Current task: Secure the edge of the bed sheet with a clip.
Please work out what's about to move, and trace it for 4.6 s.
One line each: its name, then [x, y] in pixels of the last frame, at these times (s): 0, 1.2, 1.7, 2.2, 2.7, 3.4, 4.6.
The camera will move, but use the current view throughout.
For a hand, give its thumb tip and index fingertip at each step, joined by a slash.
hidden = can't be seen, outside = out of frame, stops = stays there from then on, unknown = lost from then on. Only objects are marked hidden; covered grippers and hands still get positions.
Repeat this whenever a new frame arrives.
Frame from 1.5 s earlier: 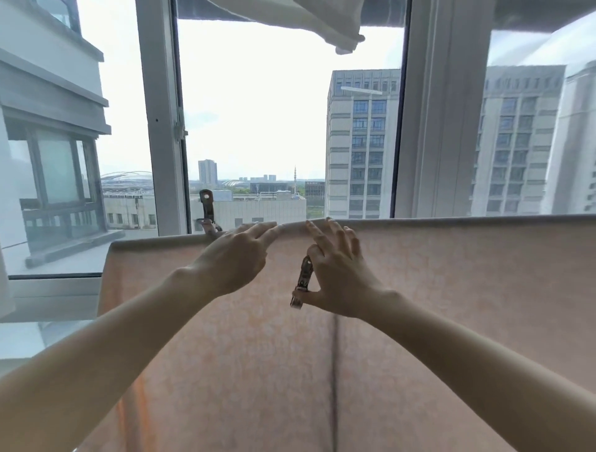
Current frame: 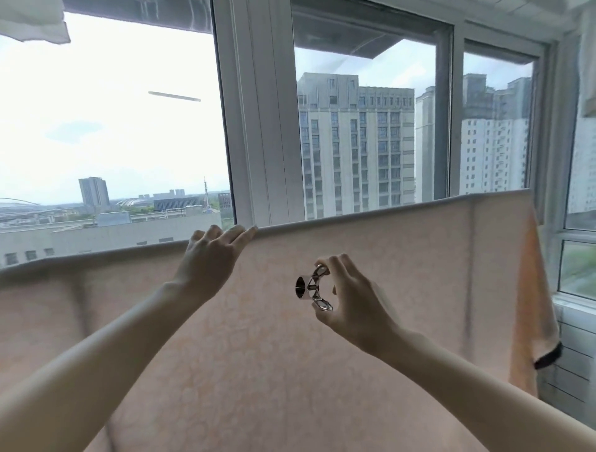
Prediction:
shiny metal spring clip: [313, 287] [430, 245] [460, 230] [496, 218] [533, 200] [539, 186] [536, 178]
left hand: [221, 253]/[249, 225] [363, 220]/[375, 204] [411, 212]/[425, 197] [451, 210]/[453, 193] [483, 195]/[469, 192] [486, 200]/[482, 195] [465, 206]/[460, 196]
right hand: [312, 304]/[316, 263] [430, 257]/[437, 232] [462, 241]/[468, 218] [496, 228]/[501, 205] [531, 209]/[535, 187] [539, 191]/[538, 172] [518, 201]/[512, 179]

